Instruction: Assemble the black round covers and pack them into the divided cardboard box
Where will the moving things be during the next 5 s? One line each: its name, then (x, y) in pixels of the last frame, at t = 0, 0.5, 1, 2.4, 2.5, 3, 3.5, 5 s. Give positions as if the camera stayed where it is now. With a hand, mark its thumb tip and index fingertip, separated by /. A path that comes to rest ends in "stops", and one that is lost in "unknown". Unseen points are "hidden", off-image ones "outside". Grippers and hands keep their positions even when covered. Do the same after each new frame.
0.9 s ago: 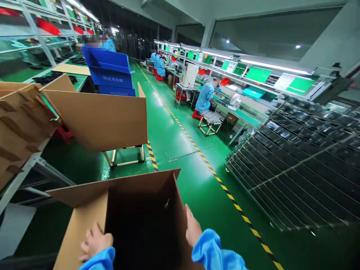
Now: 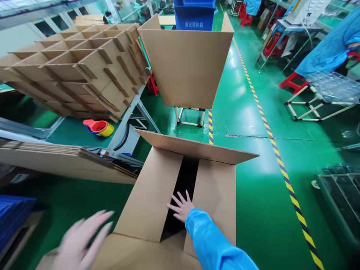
orange and blue tape dispenser: (99, 127) (99, 127) (99, 127) (101, 135) (113, 140) (173, 175) (152, 188) (155, 192)
plain folding cardboard box: (180, 202) (187, 206) (193, 203) (162, 201) (170, 201) (198, 197) (185, 190) (200, 191)
right hand: (173, 218)/(167, 206) (199, 167)/(198, 156) (204, 210)/(212, 193) (103, 146)/(108, 143) (110, 151)/(119, 148) (174, 168)/(172, 178) (151, 191)/(158, 191) (153, 194)/(162, 197)

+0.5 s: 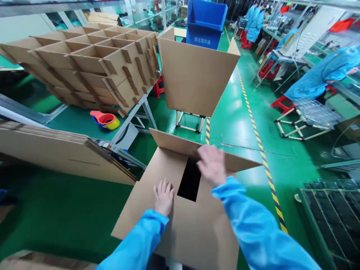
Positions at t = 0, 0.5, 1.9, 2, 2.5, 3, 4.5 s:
orange and blue tape dispenser: (106, 119) (106, 119) (105, 127) (119, 134) (175, 173) (151, 186) (155, 190)
plain folding cardboard box: (183, 206) (188, 204) (158, 200) (166, 201) (193, 199) (182, 191) (195, 194)
left hand: (170, 192)/(170, 187) (178, 204)/(181, 199) (178, 193)/(175, 181) (178, 195)/(175, 182) (191, 192)/(182, 180) (180, 198)/(181, 190) (146, 183)/(144, 180)
right hand: (202, 167)/(201, 156) (201, 211)/(209, 194) (108, 138)/(113, 136) (117, 143)/(125, 141) (177, 166)/(173, 176) (151, 187)/(156, 190) (152, 192)/(160, 195)

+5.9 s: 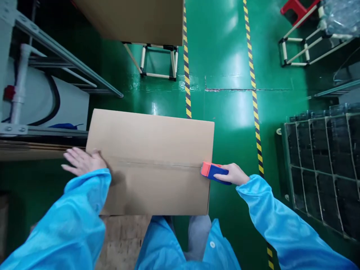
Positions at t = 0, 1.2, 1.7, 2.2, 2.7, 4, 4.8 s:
orange and blue tape dispenser: (216, 173) (233, 168) (236, 177) (216, 183) (212, 176) (208, 209) (208, 222)
plain folding cardboard box: (152, 164) (142, 161) (147, 147) (147, 147) (146, 145) (167, 151) (181, 151)
left hand: (99, 150)/(79, 147) (216, 176)/(211, 173) (227, 151)/(227, 162) (214, 97)/(212, 98) (208, 110)/(210, 101) (213, 150)/(213, 135) (212, 202)/(207, 204)
right hand: (214, 175)/(215, 174) (231, 169)/(232, 170) (237, 181)/(231, 182) (216, 180)/(211, 183) (213, 174)/(207, 178) (205, 213)/(205, 217) (208, 231)/(203, 223)

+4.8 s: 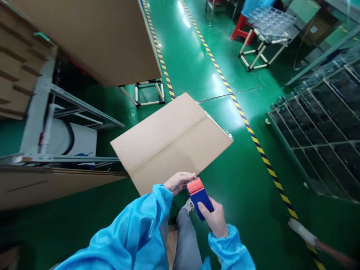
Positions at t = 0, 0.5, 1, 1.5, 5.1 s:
orange and blue tape dispenser: (200, 198) (185, 211) (172, 222) (158, 234) hidden
plain folding cardboard box: (170, 145) (170, 145) (170, 145) (170, 148) (167, 160)
left hand: (197, 175)/(197, 182) (103, 133)/(101, 136) (119, 140)/(116, 138) (121, 147)/(119, 147) (115, 195)/(110, 198)

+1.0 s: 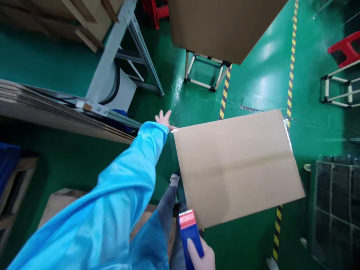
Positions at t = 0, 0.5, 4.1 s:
orange and blue tape dispenser: (220, 256) (197, 255) hidden
plain folding cardboard box: (236, 167) (239, 168) (218, 172)
left hand: (179, 124)/(175, 119) (185, 138)/(180, 134) (169, 195)/(157, 189)

